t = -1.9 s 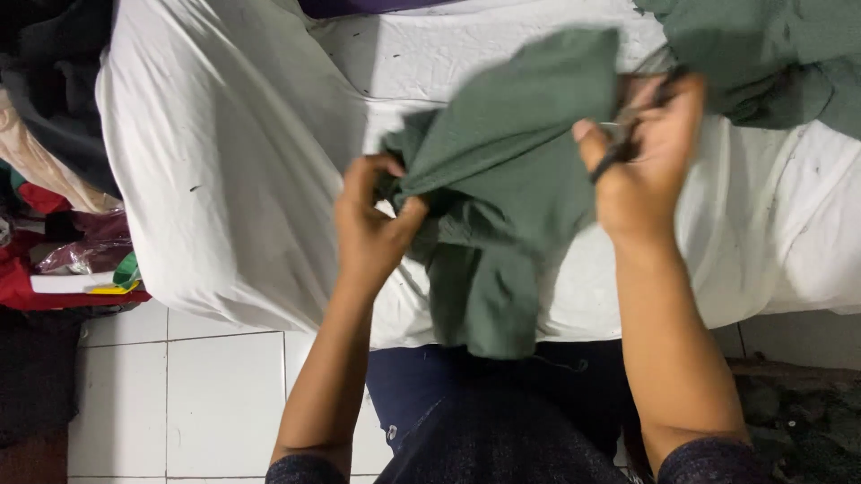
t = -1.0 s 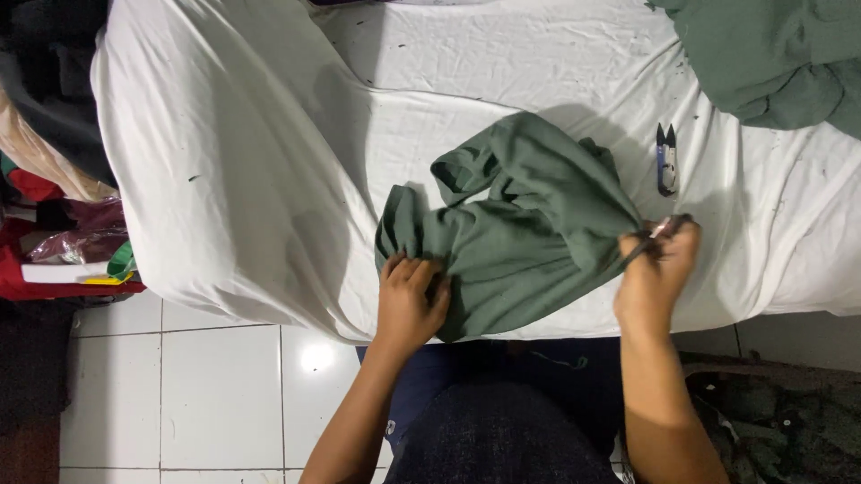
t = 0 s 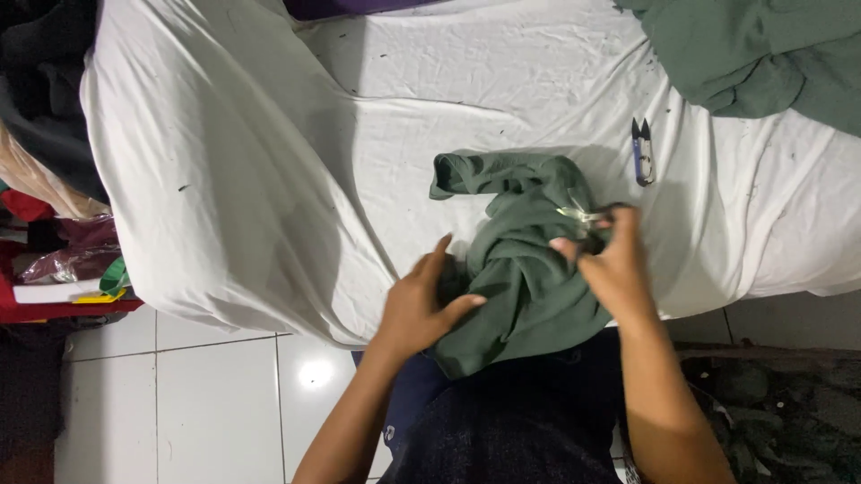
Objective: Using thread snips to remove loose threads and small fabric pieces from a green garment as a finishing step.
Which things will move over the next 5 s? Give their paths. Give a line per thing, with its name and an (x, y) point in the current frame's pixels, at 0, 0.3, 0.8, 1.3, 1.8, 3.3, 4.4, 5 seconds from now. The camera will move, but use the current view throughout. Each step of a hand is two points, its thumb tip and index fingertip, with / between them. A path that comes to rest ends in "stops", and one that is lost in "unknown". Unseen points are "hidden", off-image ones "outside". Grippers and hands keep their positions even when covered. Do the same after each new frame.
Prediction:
green garment: (522, 269) (512, 245) (505, 216) (504, 224) (512, 214) (544, 196) (478, 239) (462, 225)
black-handled scissors: (589, 223) (606, 195) (615, 178) (551, 148) (560, 235) (806, 225) (441, 168) (515, 159)
left hand: (481, 298)/(448, 237) (477, 253)/(462, 230) (425, 233)/(399, 199) (477, 331)/(475, 320) (470, 220)/(441, 188) (365, 219)/(375, 209) (416, 233)/(404, 225) (410, 233)/(406, 229)
right hand: (556, 244)/(602, 212) (546, 192)/(571, 172) (585, 188)/(630, 157) (532, 158)/(555, 145) (546, 228)/(570, 216) (759, 209)/(775, 204) (423, 183)/(443, 157) (496, 149)/(522, 150)

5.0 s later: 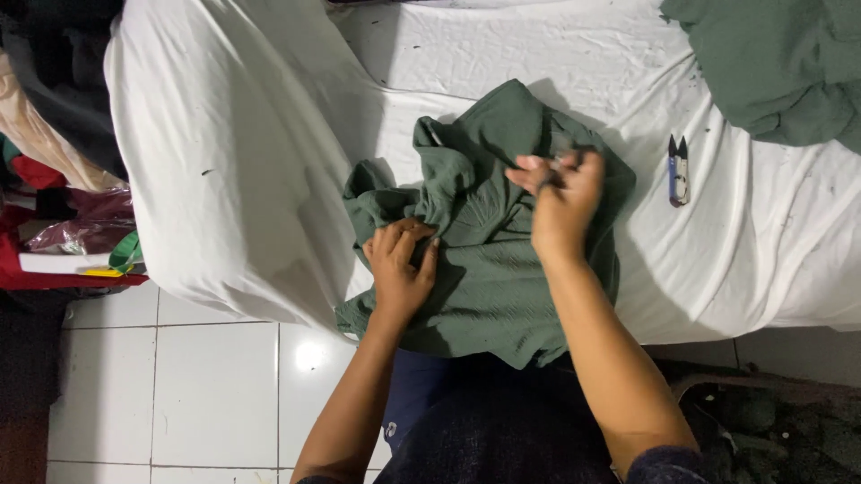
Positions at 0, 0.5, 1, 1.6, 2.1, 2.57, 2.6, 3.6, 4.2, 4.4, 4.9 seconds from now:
green garment: (491, 235) (496, 233) (495, 229) (483, 228) (483, 237) (471, 242) (468, 247) hidden hidden hidden hidden
green garment: hidden hidden hidden hidden hidden hidden hidden hidden (834, 479) (768, 444) outside
black-handled scissors: (552, 172) (629, 309) (626, 256) (569, 244) (654, 261) (522, 251) (514, 253) outside (761, 421) (768, 414) (801, 457)
left hand: (436, 239)/(432, 235) (353, 194)/(342, 187) (410, 231)/(411, 218) (428, 265)/(397, 224) (375, 268)/(370, 261) (436, 257)/(415, 225) (436, 254)/(416, 228) (429, 310)/(440, 300) (641, 389)/(654, 383) (671, 412)/(683, 407) (698, 449)/(721, 386)
right hand: (534, 160)/(560, 164) (594, 315)/(615, 304) (616, 252)/(628, 248) (541, 233)/(568, 229) (598, 256)/(641, 249) (508, 282)/(549, 187) (500, 285)/(536, 198) outside (732, 404)/(767, 430) (754, 433)/(800, 442) (774, 428)/(804, 448)

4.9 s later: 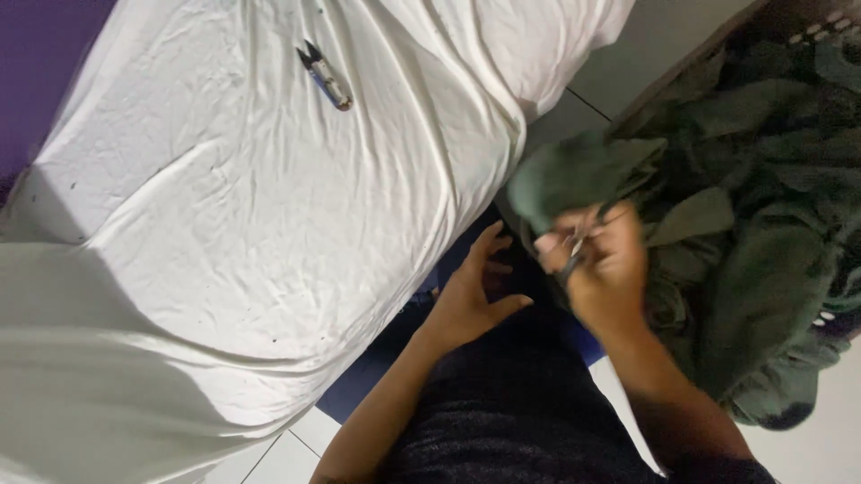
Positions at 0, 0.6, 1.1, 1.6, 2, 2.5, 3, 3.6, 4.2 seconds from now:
green garment: (605, 195) (362, 325) outside (96, 335) (90, 333) (178, 280) (118, 322) (110, 333) (112, 334)
black-handled scissors: (581, 242) (448, 335) (254, 343) (301, 242) (327, 231) (347, 256) (324, 286) (275, 307) (333, 359)
left hand: (526, 299)/(502, 232) (292, 357)/(309, 317) (32, 419)/(67, 366) (54, 399)/(99, 365) (63, 393)/(8, 397) (224, 370)/(200, 373) (131, 391)/(131, 396) (228, 346)/(200, 334) (260, 340)/(256, 337)
right hand: (545, 238)/(582, 230) (424, 351)/(444, 300) (203, 354)/(225, 318) (278, 263)/(279, 211) (311, 243)/(312, 215) (341, 272)/(350, 235) (315, 303)/(323, 276) (278, 308)/(264, 291) (331, 372)/(318, 353)

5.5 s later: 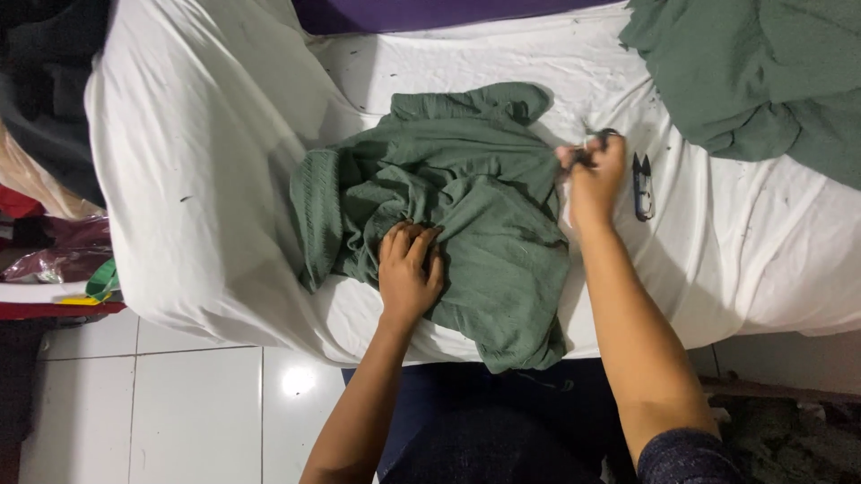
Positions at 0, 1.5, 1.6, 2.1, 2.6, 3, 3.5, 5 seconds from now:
green garment: (451, 215) (441, 217) (446, 225) (444, 216) (451, 182) (444, 195) (443, 198) (438, 202)
black-handled scissors: (588, 149) (550, 262) (600, 263) (532, 284) (602, 227) (528, 280) (491, 266) (572, 297)
left hand: (436, 246)/(438, 230) (448, 327)/(447, 328) (424, 322)/(418, 325) (380, 250)/(376, 240) (324, 216)/(312, 222) (389, 299)/(371, 291) (399, 233)/(377, 205) (370, 260)/(369, 262)
right hand: (560, 152)/(588, 138) (527, 260)/(545, 252) (566, 250)/(595, 246) (519, 290)/(540, 266) (577, 236)/(622, 219) (490, 272)/(518, 266) (482, 270)/(495, 260) (536, 293)/(559, 283)

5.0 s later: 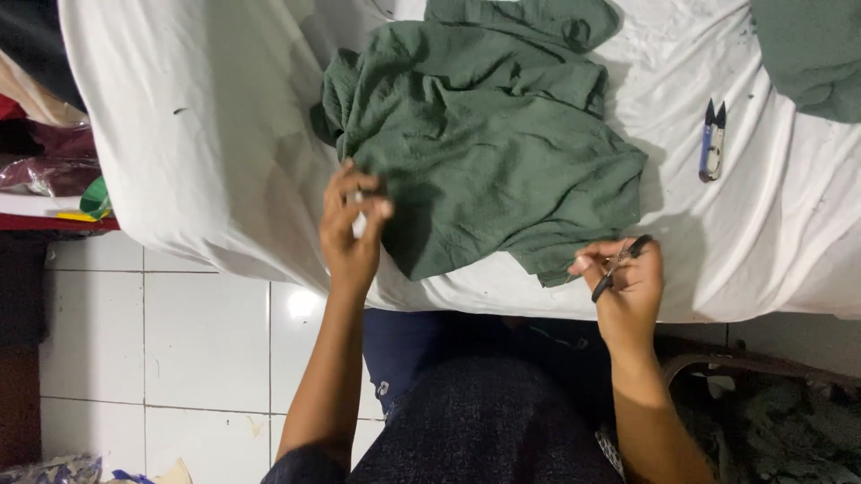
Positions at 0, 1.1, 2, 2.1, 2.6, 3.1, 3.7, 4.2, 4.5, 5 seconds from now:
green garment: (478, 141) (488, 138) (482, 140) (481, 139) (478, 137) (478, 143) (481, 142) (493, 172) (509, 180) (506, 200)
black-handled scissors: (616, 265) (633, 263) (589, 356) (568, 353) (576, 267) (611, 310) (606, 301) (666, 302) (774, 328) (794, 345)
left hand: (393, 205)/(392, 207) (398, 201)/(393, 185) (532, 250)/(527, 242) (517, 236)/(515, 234) (478, 212)/(484, 226) (481, 226)/(499, 233) (477, 245)/(483, 236) (519, 303)/(530, 283) (372, 236)/(375, 219) (313, 215)/(309, 193)
right hand: (575, 256)/(603, 248) (596, 258)/(628, 254) (571, 365)/(577, 358) (562, 364)/(561, 347) (565, 266)/(579, 260) (577, 308)/(598, 298) (562, 292)/(601, 289) (624, 282)/(666, 283) (716, 296)/(781, 305) (730, 316)/(788, 322)

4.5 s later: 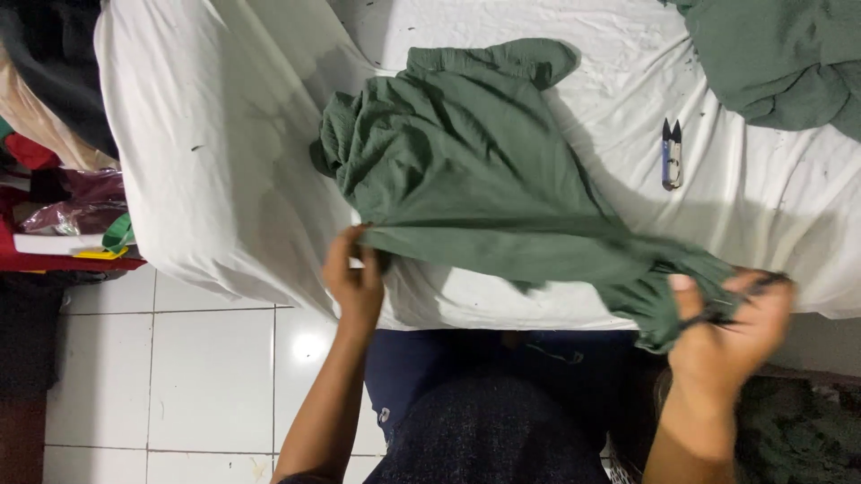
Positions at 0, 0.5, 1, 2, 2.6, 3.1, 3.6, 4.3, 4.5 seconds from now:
green garment: (484, 188) (479, 202) (458, 196) (451, 187) (474, 218) (473, 219) (475, 217) (462, 225) (470, 222)
black-handled scissors: (733, 304) (746, 313) (641, 261) (769, 185) (586, 236) (532, 184) (579, 315) (503, 249) (462, 226)
left hand: (365, 246)/(368, 230) (311, 225)/(307, 204) (438, 272)/(430, 269) (264, 205)/(229, 171) (409, 248)/(401, 237) (473, 261)/(472, 240) (498, 256)/(499, 253) (415, 322)/(405, 332) (388, 229)/(383, 219)
right hand: (679, 280)/(735, 283) (687, 292)/(739, 294) (607, 264)/(654, 252) (694, 136)/(760, 153) (567, 237)/(587, 230) (515, 196)/(535, 175) (552, 323)/(566, 303) (486, 253)/(496, 238) (447, 234)/(459, 219)

